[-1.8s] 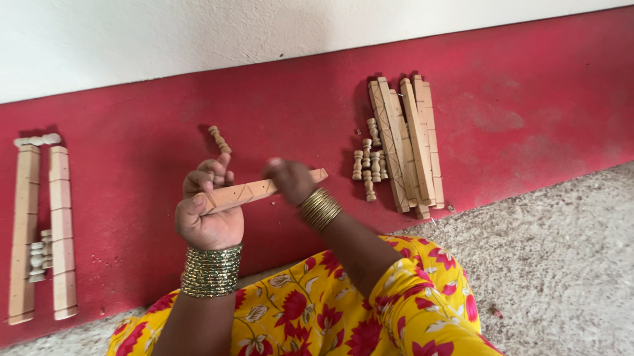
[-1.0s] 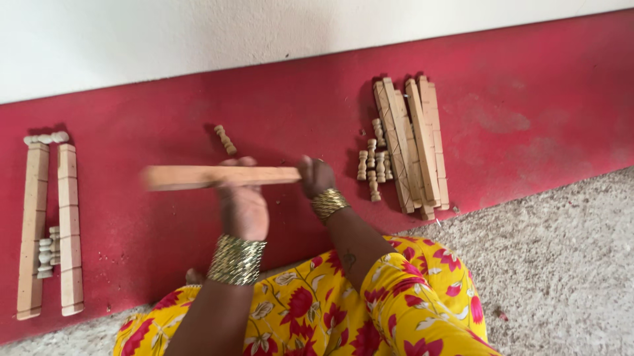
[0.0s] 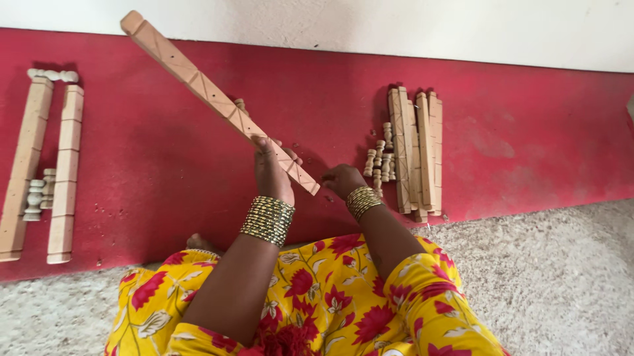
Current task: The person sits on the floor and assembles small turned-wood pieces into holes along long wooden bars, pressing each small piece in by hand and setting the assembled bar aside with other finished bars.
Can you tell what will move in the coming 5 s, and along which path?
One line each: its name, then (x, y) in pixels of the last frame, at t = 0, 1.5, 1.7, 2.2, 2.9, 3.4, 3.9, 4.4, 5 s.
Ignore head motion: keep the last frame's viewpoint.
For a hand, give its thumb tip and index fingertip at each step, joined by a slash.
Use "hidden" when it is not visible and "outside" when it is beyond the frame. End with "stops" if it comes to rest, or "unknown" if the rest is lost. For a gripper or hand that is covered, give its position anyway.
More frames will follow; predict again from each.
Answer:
long wooden bar with zigzag grooves: (223, 105) (329, 143) (336, 167) (335, 178) (274, 131) (233, 118) (229, 117) (337, 141) (409, 151)
left hand: (258, 138)/(278, 145) (331, 192)/(324, 182) (342, 189)/(338, 192) (349, 191)/(348, 200) (280, 151)/(296, 153) (245, 130)/(267, 123) (263, 141)/(268, 141) (368, 157)/(375, 167) (440, 179)/(440, 167)
right hand: (323, 182)/(324, 175) (339, 126)/(330, 138) (369, 117)/(359, 124) (364, 121)/(358, 126) (296, 151)/(301, 150) (291, 183)/(297, 177) (294, 192)/(300, 185) (377, 166)/(368, 170) (428, 162)/(432, 167)

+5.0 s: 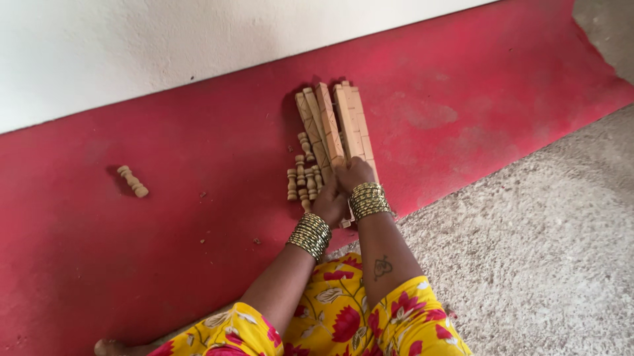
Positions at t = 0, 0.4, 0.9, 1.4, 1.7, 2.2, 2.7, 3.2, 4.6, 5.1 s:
small turned wooden spindle: (133, 181) (133, 181) (133, 181) (156, 187) (177, 191) (222, 227) (255, 252) (254, 231) (242, 225) (245, 209)
left hand: (347, 189)/(347, 172) (340, 206)/(343, 199) (168, 209)/(169, 207) (127, 194)/(119, 187) (137, 214)/(154, 212) (211, 278)/(211, 280) (228, 287)/(236, 296) (228, 251)/(246, 269) (219, 234)/(230, 252) (229, 239)/(220, 231)
right hand: (339, 165)/(350, 168) (353, 151)/(349, 159) (186, 198)/(184, 202) (129, 198)/(124, 193) (157, 199)/(147, 208) (202, 227)/(197, 240) (228, 255)/(250, 261) (227, 223)/(236, 239) (229, 215)/(229, 223) (240, 193)/(235, 211)

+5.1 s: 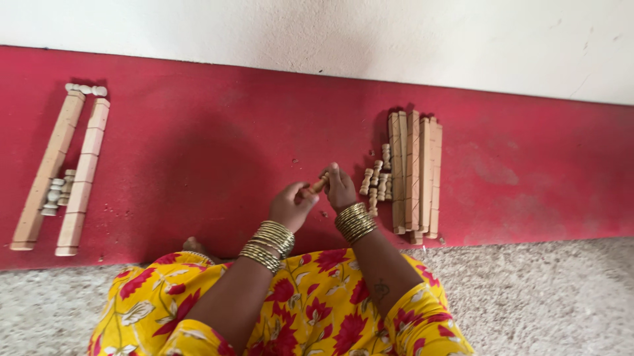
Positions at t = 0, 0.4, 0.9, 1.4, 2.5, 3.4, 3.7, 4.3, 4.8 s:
left hand: (315, 196)/(307, 187) (317, 200)/(311, 202) (318, 203)/(313, 199) (306, 188)/(310, 191) (303, 177)/(301, 180) (309, 186)/(305, 184) (310, 185)/(308, 182) (308, 184)/(304, 180) (317, 190)/(318, 178)
right hand: (335, 162)/(321, 177) (319, 170)/(318, 190) (323, 168)/(318, 186) (313, 173)/(311, 176) (301, 190)/(310, 190) (308, 193)/(311, 191) (317, 175)/(313, 173) (336, 161)/(323, 167) (323, 165)/(318, 184)

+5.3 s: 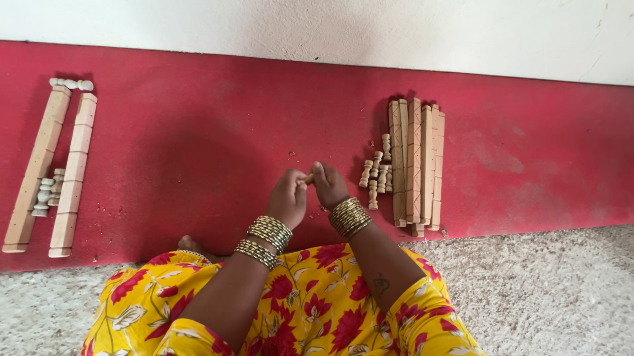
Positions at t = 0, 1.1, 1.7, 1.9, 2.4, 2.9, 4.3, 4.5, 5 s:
small turned wooden spindle: (308, 179) (312, 183) (325, 182) (323, 180) (320, 176) (320, 183) (312, 183) stops
left hand: (305, 179)/(304, 179) (313, 191)/(312, 181) (322, 189)/(314, 187) (313, 182)/(307, 192) (309, 177)/(320, 187) (322, 186)/(322, 184) (308, 181)/(303, 171) (309, 181)/(303, 182) (309, 173)/(314, 189)
right hand: (316, 162)/(310, 178) (318, 167)/(309, 168) (338, 156)/(333, 154) (322, 170)/(320, 162) (337, 155)/(326, 159) (330, 161)/(317, 159) (322, 162)/(318, 154) (325, 168)/(320, 162) (320, 167)/(306, 171)

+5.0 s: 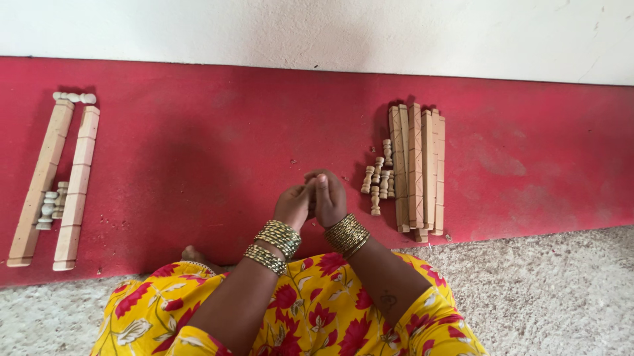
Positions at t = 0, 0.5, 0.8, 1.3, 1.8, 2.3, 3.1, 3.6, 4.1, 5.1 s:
small turned wooden spindle: (313, 193) (311, 196) (310, 198) (320, 187) (324, 189) (324, 185) (323, 189) (326, 180) (332, 183) (324, 186)
left hand: (312, 181)/(317, 197) (311, 191)/(311, 196) (307, 189)/(310, 194) (317, 192)/(317, 191) (327, 196)/(326, 186) (325, 194)/(325, 184) (321, 194)/(316, 208) (319, 190)/(318, 194) (327, 194)/(327, 195) (326, 194)/(319, 194)
right hand: (323, 176)/(308, 180) (310, 195)/(308, 188) (316, 184)/(319, 187) (333, 161)/(331, 179) (325, 163)/(324, 187) (328, 160)/(323, 183) (335, 158)/(325, 177) (347, 159)/(336, 172) (350, 159)/(332, 175) (336, 158)/(328, 174)

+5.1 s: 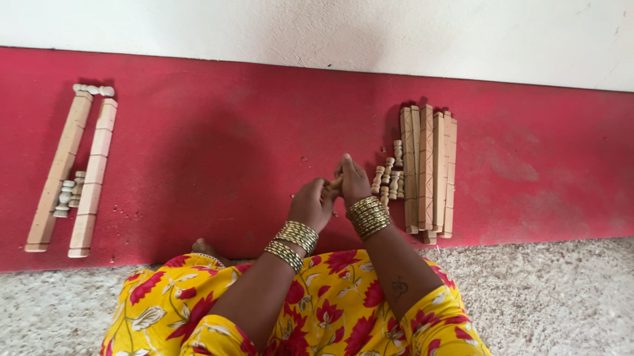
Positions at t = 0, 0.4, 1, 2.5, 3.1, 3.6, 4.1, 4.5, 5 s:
small turned wooden spindle: (334, 184) (334, 182) (321, 185) hidden (406, 190) stops
long pale wooden bar with cross grooves: (94, 177) (94, 177) (94, 177) (94, 177) (94, 177) (93, 144) (118, 154) (213, 150) (299, 190)
left hand: (337, 191)/(329, 190) (334, 181)/(333, 192) (322, 190)/(324, 186) (407, 190)/(406, 186) (242, 162)/(239, 155) (98, 190)/(88, 188) (147, 203)/(136, 199) (212, 205)/(210, 180) (285, 185)/(279, 181)
right hand: (348, 156)/(339, 171) (342, 153)/(332, 163) (336, 160)/(327, 161) (409, 175)/(411, 175) (345, 148)/(349, 155) (123, 195)/(116, 194) (153, 184)/(145, 179) (238, 163)/(223, 164) (353, 166)/(345, 186)

